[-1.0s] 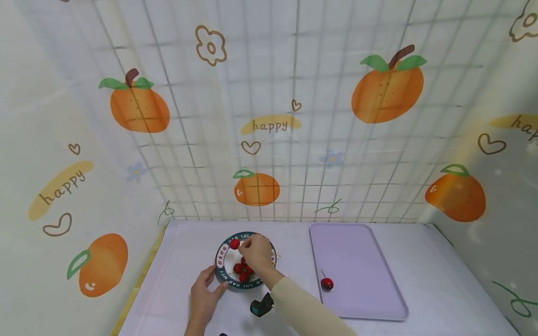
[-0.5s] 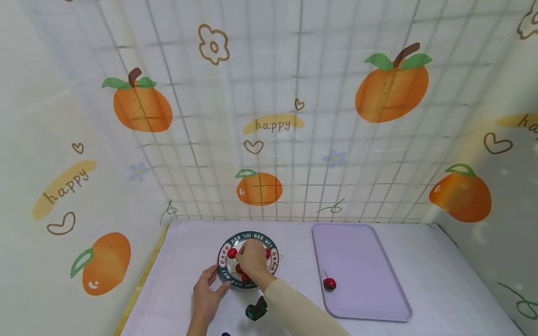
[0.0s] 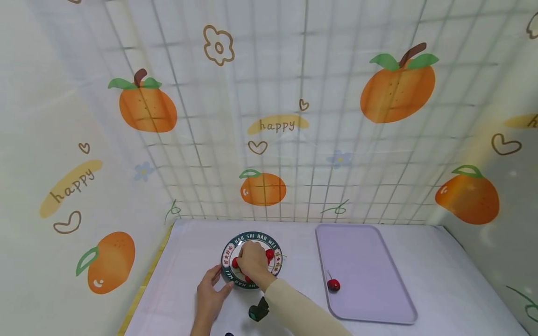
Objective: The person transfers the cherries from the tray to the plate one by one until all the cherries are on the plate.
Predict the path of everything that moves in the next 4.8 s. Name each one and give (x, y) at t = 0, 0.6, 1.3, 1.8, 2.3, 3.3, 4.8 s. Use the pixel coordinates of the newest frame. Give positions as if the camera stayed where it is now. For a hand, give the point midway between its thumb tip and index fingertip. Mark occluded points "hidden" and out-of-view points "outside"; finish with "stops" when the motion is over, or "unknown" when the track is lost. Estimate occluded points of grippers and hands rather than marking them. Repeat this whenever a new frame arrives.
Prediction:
red cherry: (334, 285) (334, 285) (334, 285) (334, 285) (334, 285) (334, 284) (326, 241)
right hand: (257, 255) (272, 239) (326, 235) (351, 248) (358, 269) (350, 279) (342, 240)

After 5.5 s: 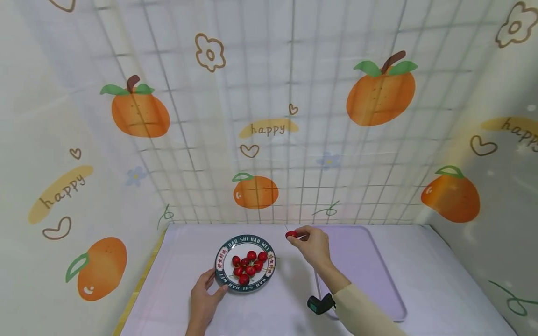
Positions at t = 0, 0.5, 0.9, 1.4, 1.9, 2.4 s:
red cherry: (291, 234) (271, 234) (256, 237) (244, 247) (242, 249) (242, 251)
right hand: (307, 232) (288, 231) (272, 235) (261, 242) (258, 245) (259, 248)

